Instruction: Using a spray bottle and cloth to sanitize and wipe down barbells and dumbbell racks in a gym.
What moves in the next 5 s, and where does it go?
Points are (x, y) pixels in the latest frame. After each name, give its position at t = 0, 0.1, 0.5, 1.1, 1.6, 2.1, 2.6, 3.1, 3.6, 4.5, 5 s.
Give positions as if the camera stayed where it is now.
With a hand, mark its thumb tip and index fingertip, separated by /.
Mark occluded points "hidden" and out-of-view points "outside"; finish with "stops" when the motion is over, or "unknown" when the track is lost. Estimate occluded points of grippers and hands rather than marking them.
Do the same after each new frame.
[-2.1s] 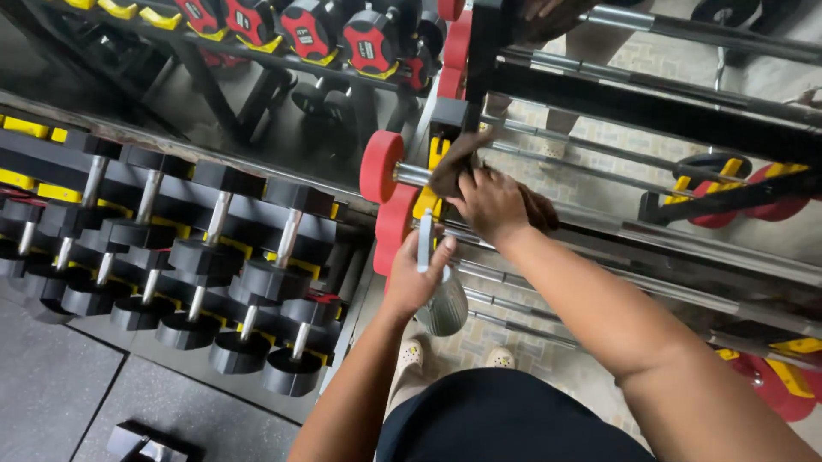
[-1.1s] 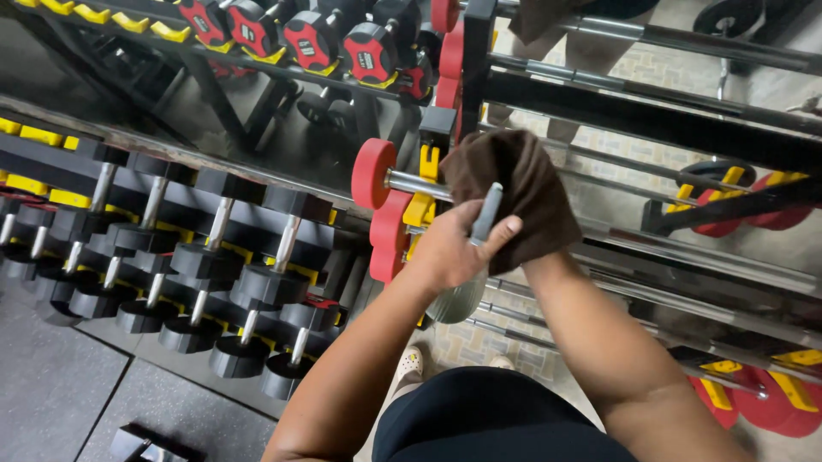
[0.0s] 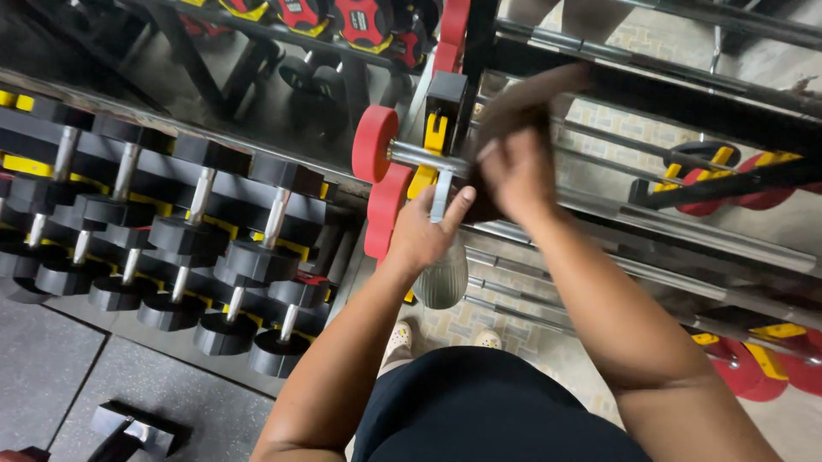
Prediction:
translucent ribbed spray bottle: (441, 259) (442, 258) (439, 263) (432, 263) (454, 256) (483, 233) (477, 229) (478, 230) (496, 215) (503, 222) (507, 227)
dark brown cloth: (507, 135) (479, 172) (476, 169) (484, 166) (552, 186) (538, 220) (557, 210) (602, 218) (564, 199) (580, 182) (570, 172)
left hand: (470, 195)/(452, 200) (468, 193)/(456, 197) (473, 201)/(460, 210) (472, 206)/(458, 213) (499, 209)/(483, 207) (530, 204)/(516, 173) (521, 209)/(509, 170) (527, 209)/(516, 179) (529, 210)/(518, 175) (539, 194)/(526, 159) (546, 187)/(527, 162)
right hand: (488, 147)/(499, 135) (457, 198)/(471, 146) (446, 188)/(481, 178) (455, 186)/(473, 166) (546, 176)/(568, 180) (518, 166)/(538, 186) (534, 163)/(544, 167) (624, 189)/(626, 194) (572, 177)/(574, 180) (545, 167)/(555, 153) (552, 124)/(564, 136)

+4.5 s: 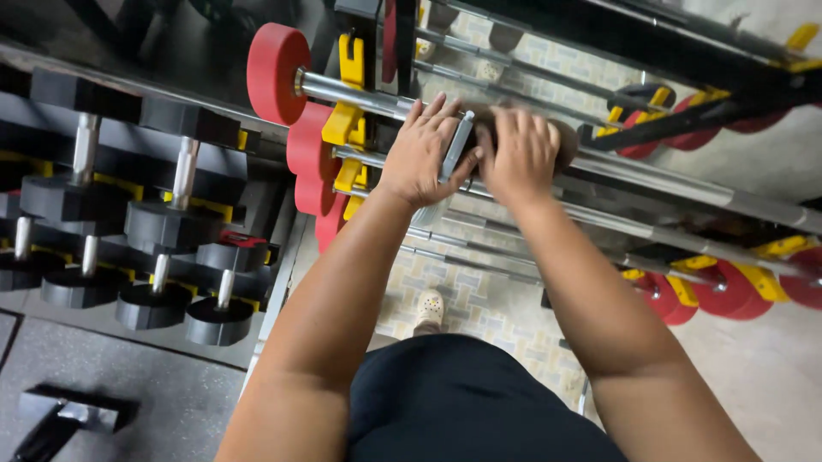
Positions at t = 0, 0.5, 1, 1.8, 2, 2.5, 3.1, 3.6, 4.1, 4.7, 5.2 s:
translucent ribbed spray bottle: (439, 190) (445, 195) (433, 197) (430, 193) (430, 193) (417, 202) (364, 241) (381, 245) (357, 229) (336, 234) (338, 233)
dark brown cloth: (520, 141) (516, 129) (506, 120) (518, 133) (506, 125) (512, 133) (479, 147) (546, 151) (429, 96) (394, 84) (395, 76)
left hand: (476, 157)/(462, 116) (484, 148)/(465, 119) (458, 170)/(454, 122) (455, 172)/(456, 125) (455, 169)/(456, 126) (432, 174)/(429, 128) (396, 182)/(383, 172) (418, 186)/(404, 191) (372, 177)/(372, 162) (360, 188)/(353, 167) (362, 188)/(356, 172)
right hand: (479, 125)/(494, 108) (494, 72)/(510, 86) (485, 144)/(495, 129) (492, 166)/(514, 117) (471, 138)/(473, 101) (498, 165)/(500, 122) (478, 177)/(481, 142) (512, 172)/(526, 148) (401, 114)/(418, 82) (369, 109)/(398, 70) (386, 112)/(403, 91)

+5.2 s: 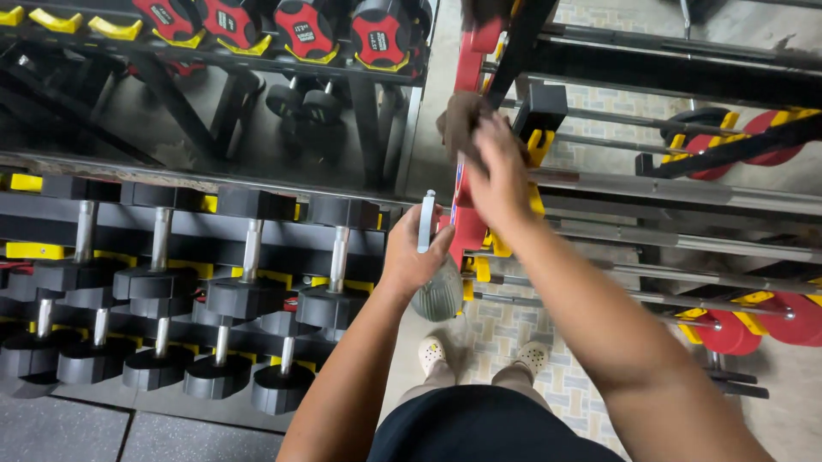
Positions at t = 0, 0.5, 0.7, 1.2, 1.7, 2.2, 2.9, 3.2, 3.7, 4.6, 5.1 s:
translucent ribbed spray bottle: (435, 275) (434, 277) (435, 273) (435, 271) (431, 280) (428, 274) (430, 274) (442, 271) (456, 245) (453, 268) (470, 280)
dark brown cloth: (467, 126) (455, 128) (460, 113) (442, 117) (444, 127) (442, 155) (478, 197) (472, 136) (500, 169) (497, 188) (499, 221)
left hand: (453, 229)/(442, 216) (448, 229)/(435, 212) (449, 227)/(437, 212) (450, 228)/(439, 207) (447, 237)/(439, 214) (439, 233)/(427, 212) (436, 232)/(428, 209) (450, 225)/(437, 201) (462, 191)/(438, 177) (471, 218)/(473, 200) (495, 237)/(490, 194)
right hand: (463, 158)/(476, 137) (439, 153)/(452, 134) (447, 140)/(461, 121) (432, 132)/(442, 124) (434, 166)/(443, 145) (469, 178)/(475, 166) (502, 229)/(489, 228) (515, 153)/(491, 150) (530, 201)/(509, 184) (476, 224)/(509, 188) (479, 251)/(499, 223)

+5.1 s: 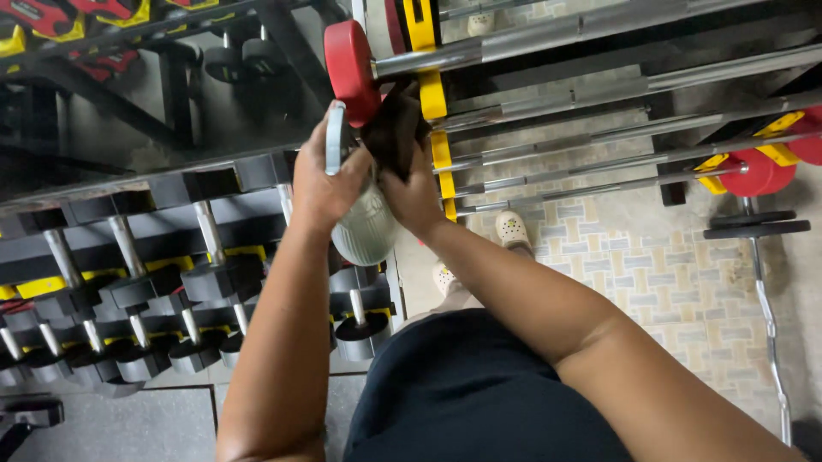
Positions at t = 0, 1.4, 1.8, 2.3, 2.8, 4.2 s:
translucent ribbed spray bottle: (358, 209) (310, 193) (314, 199) (336, 143) (369, 144) (356, 116)
dark brown cloth: (396, 128) outside outside outside outside outside
left hand: (363, 152)/(344, 103) (308, 135)/(288, 84) (311, 148)/(279, 91) (334, 71)/(311, 22) (374, 61)/(353, 32) (342, 22)/(338, 29)
right hand: (385, 172)/(398, 131) (287, 48)/outside outside/(277, 10) outside outside outside

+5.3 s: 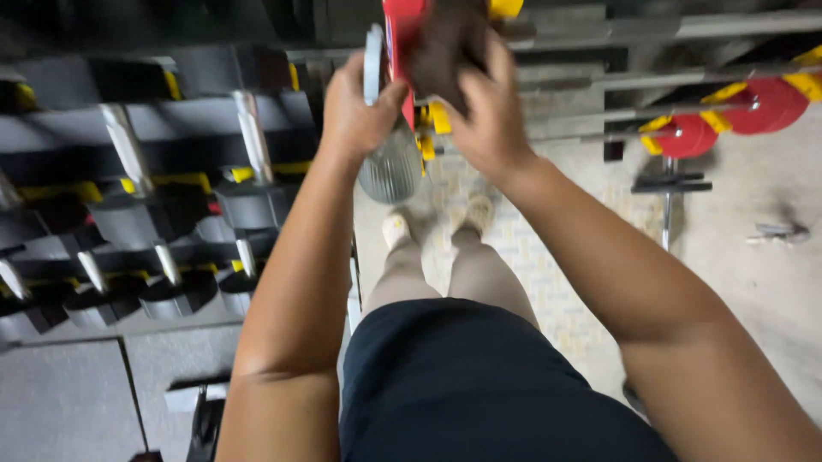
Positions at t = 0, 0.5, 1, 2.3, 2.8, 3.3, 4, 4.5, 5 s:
translucent ribbed spray bottle: (387, 144) (397, 152) (380, 144) (387, 142) (384, 148) (388, 145) (399, 150) (403, 152) (398, 164)
dark brown cloth: (450, 51) (421, 58) (398, 64) (427, 85) (474, 94) (416, 48) (459, 35) (509, 24) (485, 5)
left hand: (402, 83)/(389, 63) (404, 94)/(396, 78) (396, 85)/(392, 65) (402, 113)/(393, 54) (398, 111)/(398, 80) (403, 96)/(392, 72) (411, 97)/(405, 84) (414, 103)/(405, 84) (410, 106)/(400, 86)

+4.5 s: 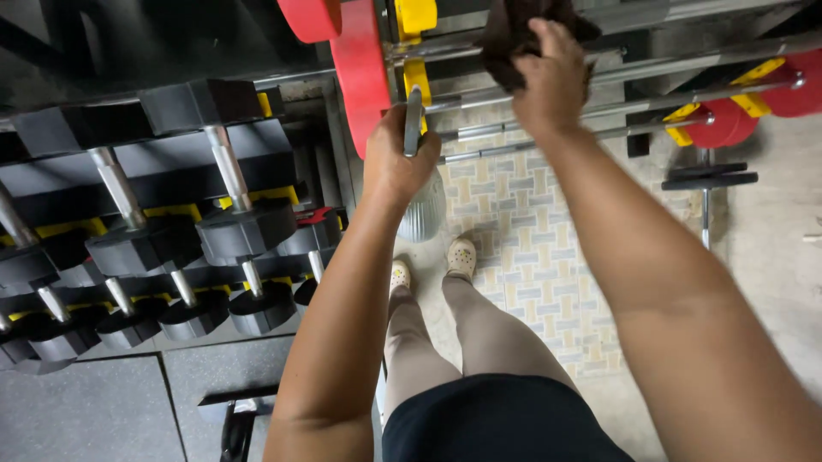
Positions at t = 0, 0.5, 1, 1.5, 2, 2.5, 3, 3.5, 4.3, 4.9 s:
translucent ribbed spray bottle: (419, 190) (414, 203) (414, 187) (411, 191) (394, 193) (360, 191) (371, 172) (395, 170) (391, 163) (400, 168)
dark brown cloth: (529, 38) (501, 18) (437, 29) (411, 72) (507, 63) (386, 74) outside outside outside outside
left hand: (428, 137)/(416, 115) (423, 141)/(411, 118) (418, 131)/(409, 107) (427, 139)/(416, 109) (400, 144)/(386, 121) (352, 133)/(342, 117) (357, 114)/(344, 98) (391, 112)/(375, 89) (392, 107)/(378, 84) (408, 114)/(399, 90)
right hand: (516, 84)/(505, 67) (508, 57)/(494, 40) (413, 89)/(405, 45) (409, 92)/(410, 77) (474, 77)/(486, 51) (405, 103)/(389, 63) (367, 55)/outside (461, 26)/outside outside (440, 38)/outside

